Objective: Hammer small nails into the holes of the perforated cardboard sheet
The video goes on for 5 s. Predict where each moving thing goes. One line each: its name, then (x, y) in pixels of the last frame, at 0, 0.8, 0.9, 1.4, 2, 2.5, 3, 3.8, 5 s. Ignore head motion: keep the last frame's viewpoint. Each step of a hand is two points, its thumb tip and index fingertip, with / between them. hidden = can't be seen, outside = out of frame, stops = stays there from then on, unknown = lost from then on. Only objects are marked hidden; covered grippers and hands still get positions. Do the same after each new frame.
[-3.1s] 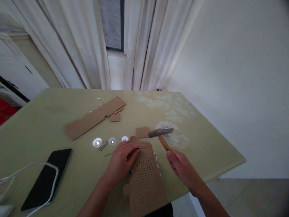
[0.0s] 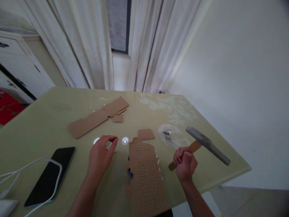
wooden-handled hammer: (196, 146) (195, 144) (194, 145) (194, 144) (191, 143) stops
small steel nail: (112, 151) (117, 141) (118, 140) (144, 147) stops
left hand: (119, 140)/(118, 141) (115, 146)/(115, 148) (119, 141)/(118, 140) (141, 145)/(143, 146) (140, 147)/(143, 149) stops
right hand: (188, 151)/(180, 157) (184, 148)/(178, 152) (185, 148)/(179, 152) (185, 148)/(178, 151) stops

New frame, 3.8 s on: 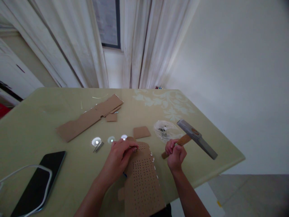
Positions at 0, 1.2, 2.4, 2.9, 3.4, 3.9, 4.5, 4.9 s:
wooden-handled hammer: (186, 139) (185, 138) (154, 146) (155, 146) (159, 143) (158, 145) (152, 151) (151, 151)
left hand: (133, 147)/(137, 148) (134, 148)/(139, 148) (137, 150)/(140, 150) (137, 150)/(140, 151) (137, 150)/(140, 151) (137, 150)/(139, 151) (140, 157)/(141, 142) (141, 158)/(140, 137)
right hand: (178, 145)/(171, 148) (178, 144)/(171, 148) (163, 154)/(172, 168) (163, 156)/(171, 167) (164, 153)/(173, 166) (163, 156)/(171, 169) (160, 159)/(168, 170) (158, 157)/(165, 170)

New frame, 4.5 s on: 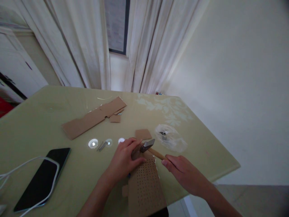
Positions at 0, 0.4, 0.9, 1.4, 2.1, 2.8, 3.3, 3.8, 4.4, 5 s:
wooden-handled hammer: (154, 153) (153, 152) (160, 144) (193, 148) (193, 140) (189, 140) (188, 140) stops
small steel nail: hidden hidden hidden hidden hidden (137, 141) (143, 149) stops
left hand: (143, 157)/(144, 143) (143, 159)/(143, 139) (143, 157)/(143, 138) (101, 140)/(95, 139) (101, 141)/(100, 144) (133, 140)/(133, 140) (139, 146)/(142, 148) (139, 147)/(144, 150) stops
right hand: (162, 159)/(169, 171) (160, 158)/(166, 171) (164, 153)/(167, 164) (185, 151)/(178, 154) (185, 143)/(178, 147) (181, 143)/(175, 147) stops

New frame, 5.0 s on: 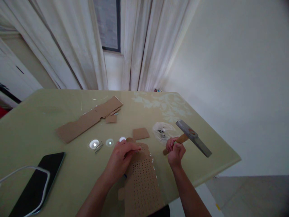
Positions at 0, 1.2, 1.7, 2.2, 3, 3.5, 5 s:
wooden-handled hammer: (183, 138) (161, 140) (160, 142) (158, 147) (156, 149) stops
left hand: (134, 148)/(140, 150) (138, 151)/(141, 152) (139, 151)/(142, 152) (139, 151)/(142, 152) (139, 151)/(142, 151) (138, 152)/(141, 152) (142, 157)/(141, 146)
right hand: (177, 142)/(171, 147) (165, 149)/(167, 162) (166, 151)/(171, 165) (167, 155)/(173, 169) (166, 156)/(174, 169) (166, 156)/(173, 170) (165, 158)/(171, 171)

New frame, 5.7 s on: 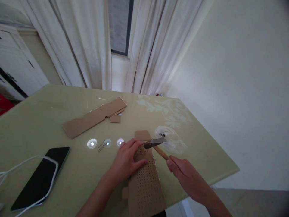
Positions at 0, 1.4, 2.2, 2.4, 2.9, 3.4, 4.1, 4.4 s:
wooden-handled hammer: (159, 151) outside outside outside outside outside (181, 130) (185, 136)
left hand: (145, 160)/(146, 144) (85, 193)/(115, 170) outside outside outside outside unknown
right hand: (166, 160)/(170, 174) outside outside outside outside outside (181, 136)/(169, 140) (183, 140)/(172, 142)

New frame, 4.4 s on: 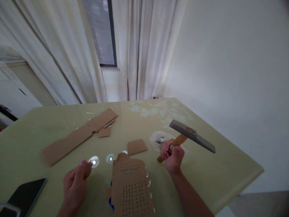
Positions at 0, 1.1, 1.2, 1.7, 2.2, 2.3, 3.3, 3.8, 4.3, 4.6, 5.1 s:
wooden-handled hammer: (180, 139) (181, 134) (180, 134) (176, 134) (178, 133) (178, 133) (177, 133) (177, 133) (177, 132) stops
perforated cardboard sheet: (131, 192) (131, 192) (131, 192) (131, 192) (131, 192) (131, 192) (130, 207) (128, 205) stops
small steel nail: hidden (93, 164) (93, 164) (101, 157) hidden hidden hidden (100, 158) (132, 160) (130, 169) (132, 165)
left hand: (86, 160)/(80, 179) (90, 165)/(88, 169) (89, 166)/(88, 169) (100, 161)/(100, 155) (103, 165)/(110, 166) (105, 164)/(112, 165) (110, 164)/(103, 179) (98, 158)/(100, 159) (131, 158)/(130, 154) (131, 167)/(131, 170) (131, 164)/(137, 163)

